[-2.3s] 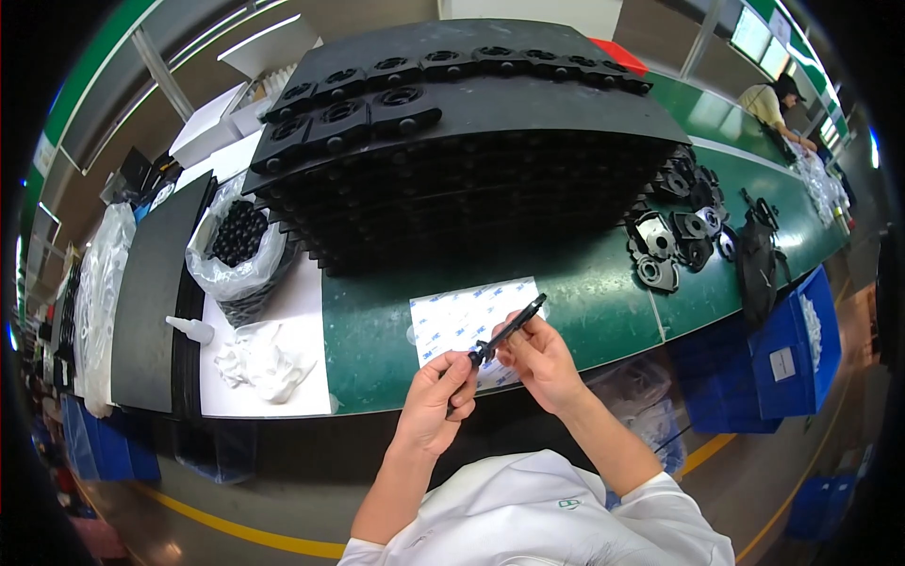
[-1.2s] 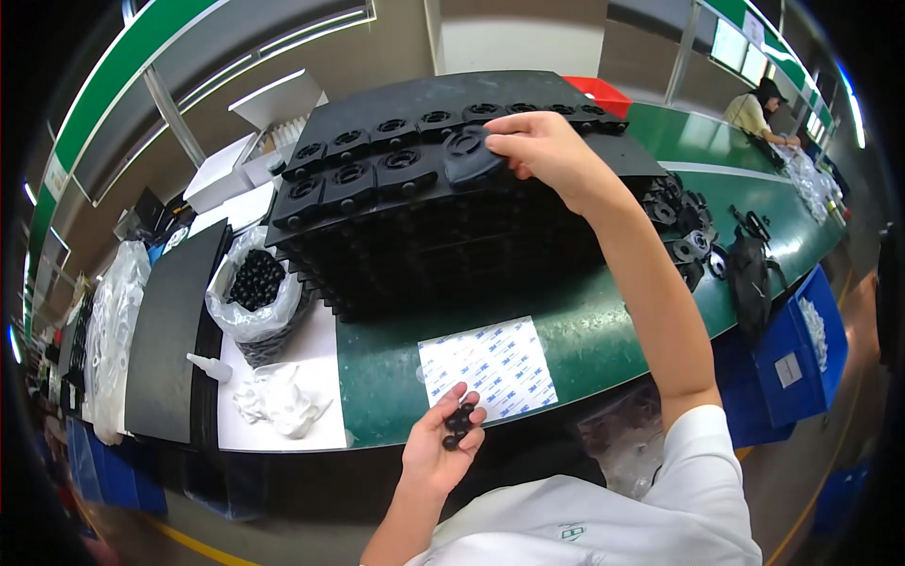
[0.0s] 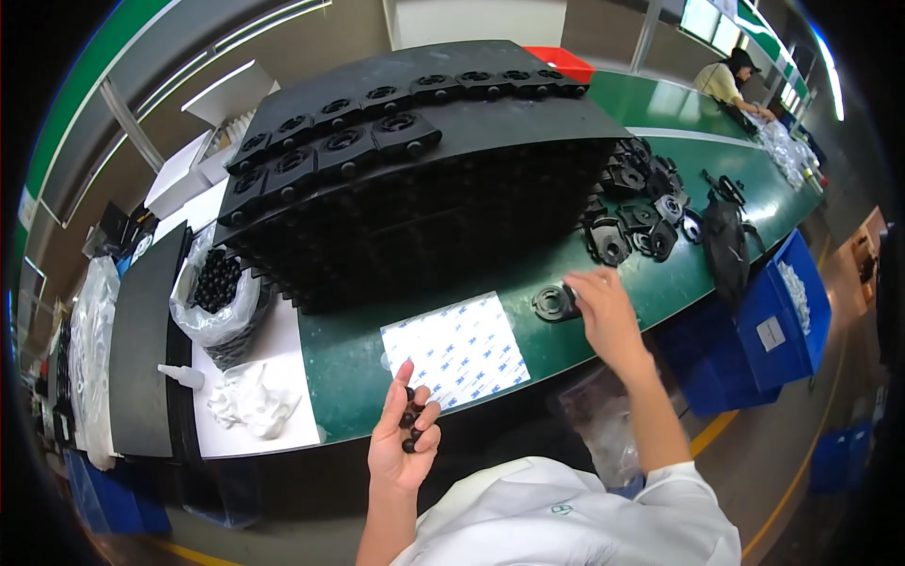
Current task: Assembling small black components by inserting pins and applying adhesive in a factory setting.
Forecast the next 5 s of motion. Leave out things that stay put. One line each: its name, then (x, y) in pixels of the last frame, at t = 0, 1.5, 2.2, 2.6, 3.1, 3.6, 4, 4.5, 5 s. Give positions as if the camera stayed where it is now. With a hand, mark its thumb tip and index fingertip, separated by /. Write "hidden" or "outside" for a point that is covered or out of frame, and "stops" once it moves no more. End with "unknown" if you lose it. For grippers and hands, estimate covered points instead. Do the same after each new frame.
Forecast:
black plastic plate with round hole: (556, 303) (433, 370) (497, 337) (487, 339) (478, 349) (501, 294) (514, 96) (468, 121) (468, 121)
handful of small black caps: (410, 419) (396, 420) (426, 387) (424, 385) (431, 388) (413, 406) (404, 415) (391, 415) (399, 411)
left hand: (396, 390)/(406, 367) (386, 398)/(389, 381) (443, 377)/(439, 358) (451, 381)/(443, 363) (476, 395)/(447, 391) (413, 367)/(409, 383) (403, 394)/(401, 374) (365, 382)/(393, 382) (392, 383)/(393, 362)
right hand: (584, 305)/(571, 280) (457, 365)/(451, 355) (496, 340)/(493, 333) (489, 342)/(488, 341) (485, 351)/(471, 343) (510, 304)/(502, 307) (532, 100)/(536, 86) (614, 117)/(611, 109) (613, 258)/(629, 242)

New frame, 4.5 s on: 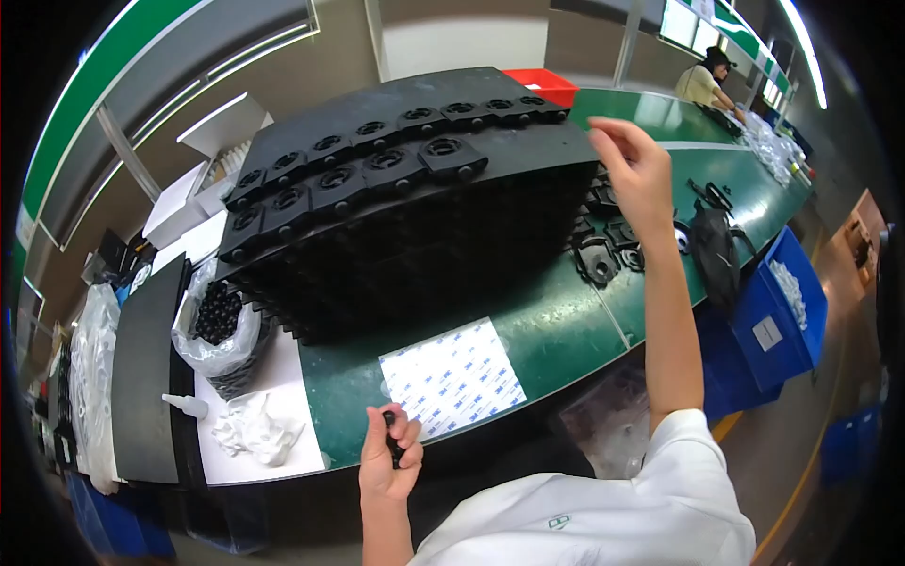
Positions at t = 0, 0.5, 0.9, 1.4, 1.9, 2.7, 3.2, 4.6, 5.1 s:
black plastic plate with round hole: (595, 260) (596, 267) (558, 311) (497, 361) (443, 380) (438, 393) (470, 362) (456, 368) (566, 191)
handful of small black caps: (393, 440) (400, 436) (410, 433) (393, 440) (393, 442) (395, 441) (414, 416) (414, 426) (385, 438)
left hand: (366, 409)/(393, 409) (392, 410)/(393, 389) (399, 408)/(409, 393) (379, 415)/(386, 399) (382, 417)/(385, 401) (391, 416)/(391, 399) (437, 407)/(429, 388) (444, 407)/(439, 393) (377, 423)/(377, 403)
right hand: (594, 141)/(591, 133) (603, 277)/(618, 260) (585, 311)/(577, 310) (516, 366)/(516, 348) (462, 382)/(461, 374) (456, 388)/(453, 380) (475, 368)/(461, 360) (471, 371)/(464, 377) (572, 198)/(586, 170)

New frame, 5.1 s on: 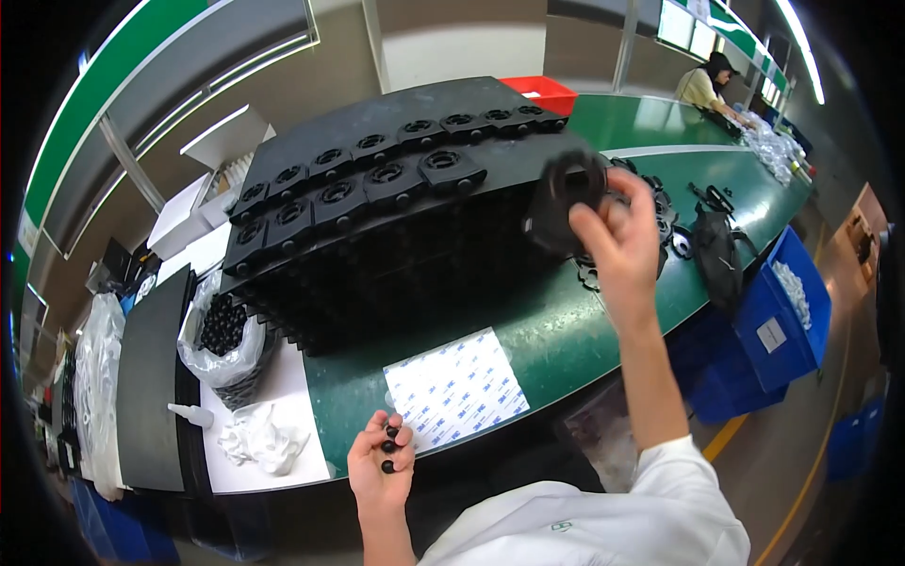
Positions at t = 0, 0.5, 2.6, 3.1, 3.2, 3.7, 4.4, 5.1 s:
black plastic plate with round hole: (564, 201) (502, 154) stops
black plastic plate with round hole: (600, 276) (600, 276) (446, 391) (469, 373) (475, 367) (498, 404) (498, 377) (496, 400)
handful of small black caps: (389, 447) (394, 443) (390, 442) (397, 429) (403, 424) (433, 403) (430, 416) (438, 427)
left hand: (381, 432)/(381, 412) (375, 414)/(394, 414) (376, 421)/(385, 404) (390, 421)/(391, 406) (399, 421)/(398, 407) (432, 410)/(433, 391) (448, 411)/(445, 400) (475, 442)/(451, 436)
right hand: (570, 208)/(584, 179) (524, 135)/(530, 136) (464, 388)/(459, 382) (471, 375)/(465, 369) (475, 374)/(467, 369) (498, 403)/(501, 394) (499, 380)/(495, 370) (482, 405)/(483, 392)

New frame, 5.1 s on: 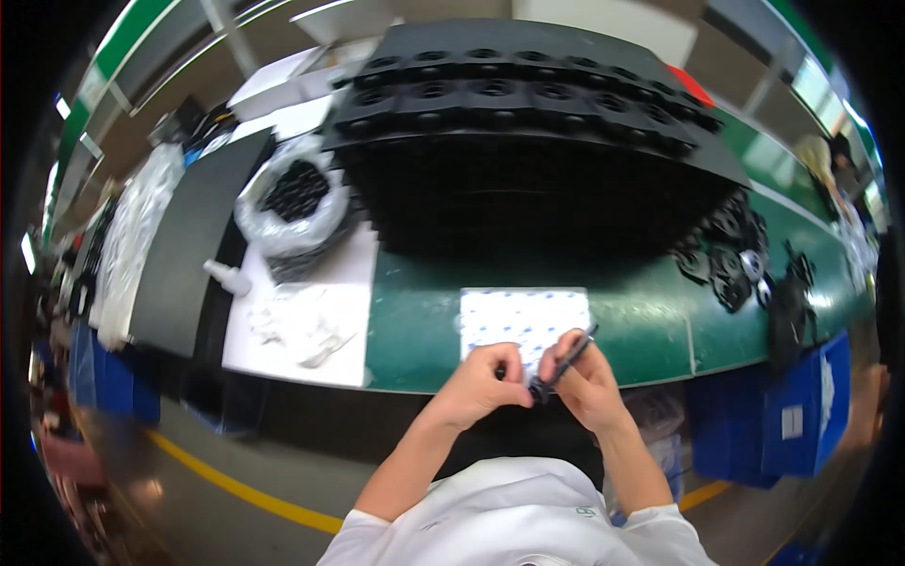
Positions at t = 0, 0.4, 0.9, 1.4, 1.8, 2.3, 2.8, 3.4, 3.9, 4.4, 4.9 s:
black plastic plate with round hole: (564, 364) (504, 292) (442, 303) (452, 306) (464, 303) (472, 283) (558, 256) (699, 137) stops
black plastic plate with round hole: (693, 265) (693, 265) (693, 265) (693, 265) (693, 265) (693, 265) (693, 265) (693, 265) (693, 264) (672, 330) (533, 334)
handful of small black caps: (501, 371) hidden hidden hidden hidden hidden hidden (378, 357) (459, 369) (463, 360) (460, 356)
white wiping cloth: (304, 325) (304, 325) (332, 318) (420, 306) (400, 338) (297, 313) (301, 322) stops
left hand: (530, 400)/(511, 385) (383, 340)/(373, 320) (374, 323)/(369, 320) (439, 325)/(435, 319) (390, 331)/(384, 332) (291, 304)/(285, 306) (321, 320)/(294, 295) (383, 342)/(383, 313) (442, 342)/(466, 348) (454, 348)/(464, 349) (452, 354)/(459, 341)
right hand: (556, 364)/(560, 351) (524, 307)/(519, 279) (467, 291)/(459, 284) (464, 299)/(470, 276) (487, 296)/(476, 267) (494, 275)/(479, 275) (573, 268)/(545, 258) (715, 134)/(706, 130) (709, 279)/(712, 262) (683, 342)/(684, 310) (553, 342)/(549, 332)

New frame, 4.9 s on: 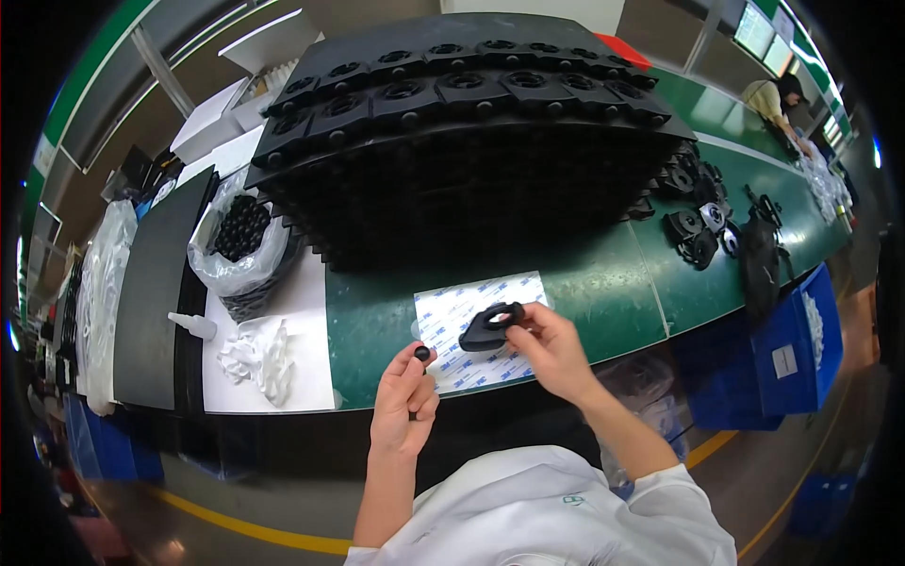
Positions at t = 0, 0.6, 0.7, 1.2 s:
black plastic plate with round hole: (491, 327) (474, 332) (473, 336) (513, 319)
right hand: (511, 332)/(506, 322) (494, 333)/(492, 326) (493, 337)/(488, 327) (511, 324)/(507, 317)

